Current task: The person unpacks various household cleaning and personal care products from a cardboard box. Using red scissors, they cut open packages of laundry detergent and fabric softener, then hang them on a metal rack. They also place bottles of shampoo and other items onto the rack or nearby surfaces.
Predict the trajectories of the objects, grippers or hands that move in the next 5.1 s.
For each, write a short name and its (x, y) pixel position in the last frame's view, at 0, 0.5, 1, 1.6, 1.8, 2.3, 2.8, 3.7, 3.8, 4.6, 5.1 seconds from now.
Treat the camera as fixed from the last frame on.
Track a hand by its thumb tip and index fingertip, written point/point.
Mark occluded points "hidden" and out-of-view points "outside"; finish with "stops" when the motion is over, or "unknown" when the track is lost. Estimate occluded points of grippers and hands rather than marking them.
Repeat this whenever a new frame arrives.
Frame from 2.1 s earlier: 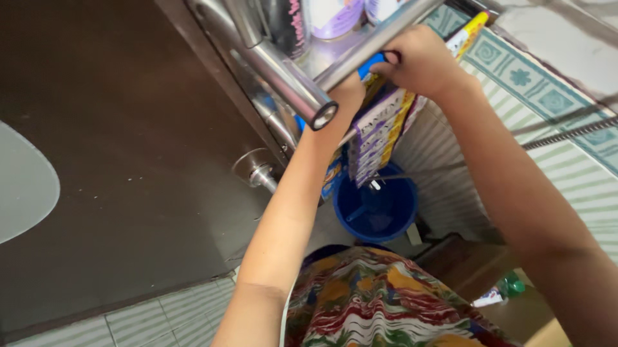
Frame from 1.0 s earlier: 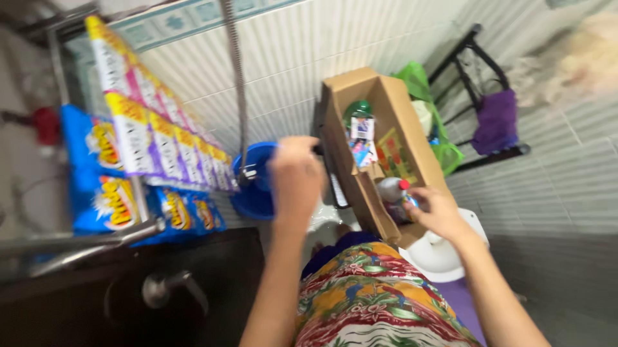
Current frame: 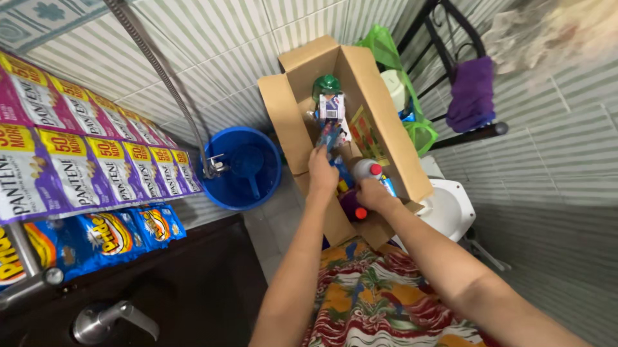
blue Pride detergent sachet strip: (342, 173) hidden hidden (349, 119) (333, 105) (298, 100) (292, 104) (298, 109) (297, 111) (371, 169) (369, 141)
yellow promo wrapper band: hidden hidden hidden (352, 151) (358, 150) (344, 109) hidden hidden hidden hidden hidden
left hand: (331, 161)/(327, 146) (337, 140)/(329, 135) (325, 140)/(321, 135) (340, 119)/(347, 117) (336, 109)/(327, 102) (312, 107)/(290, 105) (305, 111)/(285, 107) (303, 118)/(291, 107) (297, 116)/(288, 105) (331, 138)/(369, 144) (318, 124)/(362, 117)
right hand: (360, 192)/(359, 191) (333, 188)/(336, 177) (330, 168)/(337, 152) (366, 139)/(381, 119) (387, 136)/(392, 131) (359, 101)/(354, 97) (329, 153)/(331, 147) (317, 142)/(329, 139) (316, 144)/(325, 142) (387, 152)/(392, 142) (381, 171)/(383, 165)

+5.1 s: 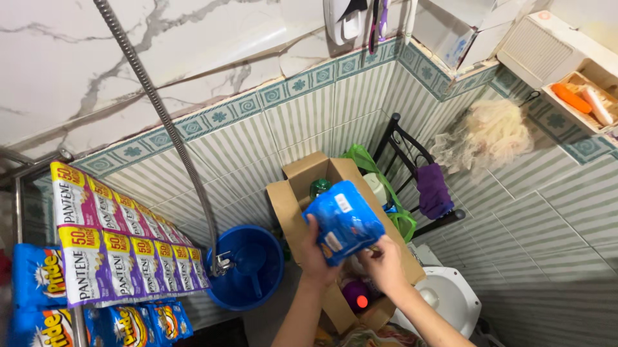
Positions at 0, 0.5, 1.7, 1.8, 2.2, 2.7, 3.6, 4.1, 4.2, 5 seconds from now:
blue Pride detergent sachet strip: (343, 223) (350, 230) (342, 217) (342, 217) (340, 218) (334, 215) (360, 206) (344, 222) (340, 216) (340, 202)
red-handled scissors: hidden (412, 236) (377, 256) (375, 255) (376, 255) (391, 256) (394, 215) (378, 226) (383, 221) (398, 248)
left hand: (309, 215)/(337, 208) (316, 216)/(341, 212) (306, 205)/(333, 197) (306, 205)/(332, 197) (302, 207)/(328, 197) (293, 205)/(322, 191) (366, 216)/(344, 199) (315, 211)/(342, 203) (311, 207)/(337, 197) (304, 193)/(326, 182)
right hand: (360, 246)/(361, 241) (415, 252)/(400, 251) (395, 274)/(378, 294) (392, 274)/(380, 295) (402, 276)/(384, 294) (430, 276)/(392, 294) (383, 227)/(379, 209) (386, 231)/(358, 236) (391, 232)/(367, 237) (435, 267)/(413, 296)

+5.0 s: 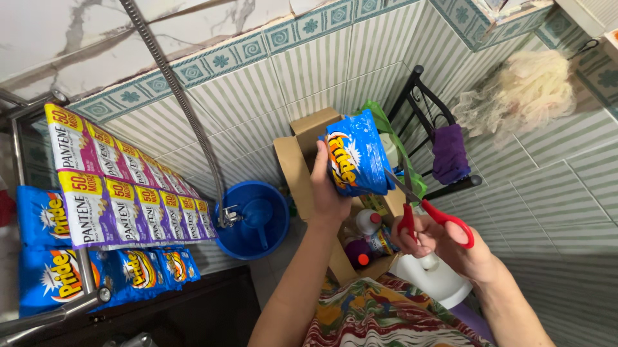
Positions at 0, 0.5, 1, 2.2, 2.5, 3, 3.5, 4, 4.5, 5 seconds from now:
blue Pride detergent sachet strip: (357, 154) (358, 162) (355, 164) (339, 164) (330, 164) (341, 169) (365, 173) (356, 185) (427, 170) (417, 167)
red-handled scissors: (417, 204) (405, 204) (401, 205) (363, 201) (365, 204) hidden hidden hidden hidden hidden
left hand: (320, 143)/(344, 132) (320, 153)/(342, 142) (317, 153)/(339, 144) (297, 158)/(317, 147) (299, 162)/(323, 152) (310, 167)/(320, 155) (371, 202)/(347, 145) (284, 165)/(294, 151) (294, 191)/(295, 178) (386, 222)/(354, 178)
right hand: (457, 225)/(426, 253) (432, 233)/(400, 239) (435, 232)/(404, 247) (364, 206)/(367, 207) (359, 206)/(366, 203) (359, 191)/(365, 161) (366, 201)/(390, 138) (423, 205)/(417, 159) (481, 184)/(469, 130) (492, 163)/(441, 127)

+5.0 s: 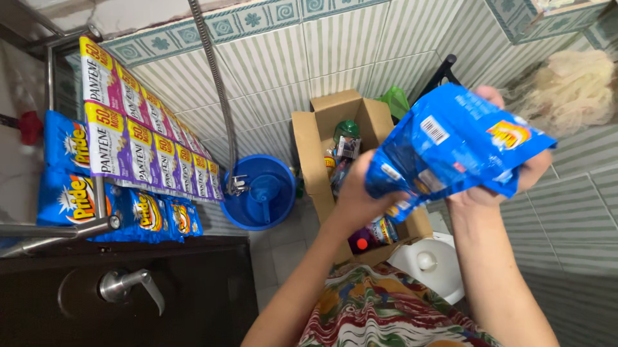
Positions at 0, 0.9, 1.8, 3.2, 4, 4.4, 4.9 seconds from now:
blue Pride detergent sachet strip: (454, 145) (356, 207) (359, 174) (328, 217) (240, 204) (237, 188) (210, 108)
left hand: (408, 199)/(382, 151) (348, 180)/(362, 180) (320, 150)/(317, 168) (306, 264)/(265, 213) (156, 269)/(137, 243) (178, 254)/(160, 225) (198, 187)/(160, 148)
right hand: (540, 143)/(490, 102) (388, 188)/(357, 150) (372, 146)/(374, 152) (333, 162)/(317, 164) (293, 175)/(277, 172) (269, 133)/(256, 136) (230, 32)/(219, 48)

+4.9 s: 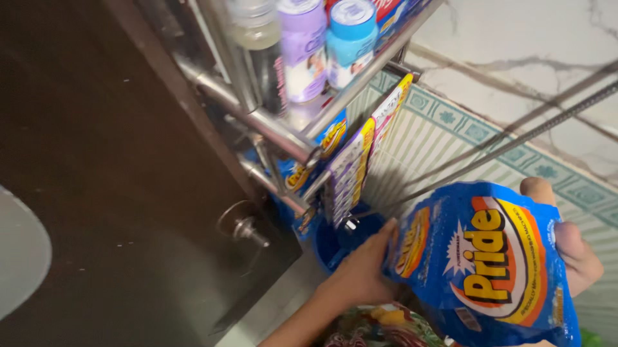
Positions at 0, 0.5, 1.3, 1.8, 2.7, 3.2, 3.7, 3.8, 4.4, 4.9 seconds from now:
blue Pride detergent sachet strip: (488, 262) (492, 206) (492, 147) (499, 144) (487, 129) (477, 116) (472, 102) (474, 98) (482, 94) (485, 87)
left hand: (396, 291)/(390, 222) (372, 192)/(362, 145) (314, 87)/(314, 79) (317, 91)/(311, 77) (301, 104)/(303, 96) (297, 93)/(302, 89) (298, 99)/(302, 94) (303, 107)/(306, 97) (308, 100)/(312, 92) (305, 109)/(308, 100)
right hand: (594, 249)/(553, 234) (601, 212)/(558, 203) (558, 158)/(517, 153) (542, 148)/(505, 145) (517, 143)/(482, 144) (509, 143)/(477, 144) (505, 141)/(474, 143) (506, 140)/(474, 142) (510, 133)/(478, 135) (506, 132)/(475, 135)

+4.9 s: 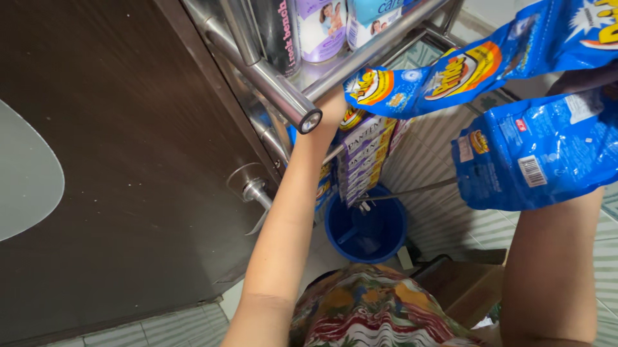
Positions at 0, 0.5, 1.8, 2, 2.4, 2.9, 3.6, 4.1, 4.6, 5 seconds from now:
blue Pride detergent sachet strip: (550, 63) (544, 84) (538, 70) (535, 69) (541, 79) (541, 85) (530, 90) (523, 76) (507, 75) (507, 83)
left hand: (336, 78)/(340, 68) (351, 104)/(351, 95) (340, 96)/(344, 97) (349, 91)/(353, 87) (354, 101)/(359, 86) (354, 119)/(358, 96) (334, 128)/(332, 112) (333, 107)/(333, 103) (330, 111)/(330, 106) (335, 113)/(333, 107)
right hand: (565, 117)/(526, 118) (557, 119)/(520, 121) (547, 111)/(513, 114) (546, 109)/(513, 112) (545, 103)/(513, 108) (543, 100)/(511, 106) (546, 90)/(514, 97) (541, 83)/(509, 92) (535, 79)/(506, 88) (528, 75)/(500, 85)

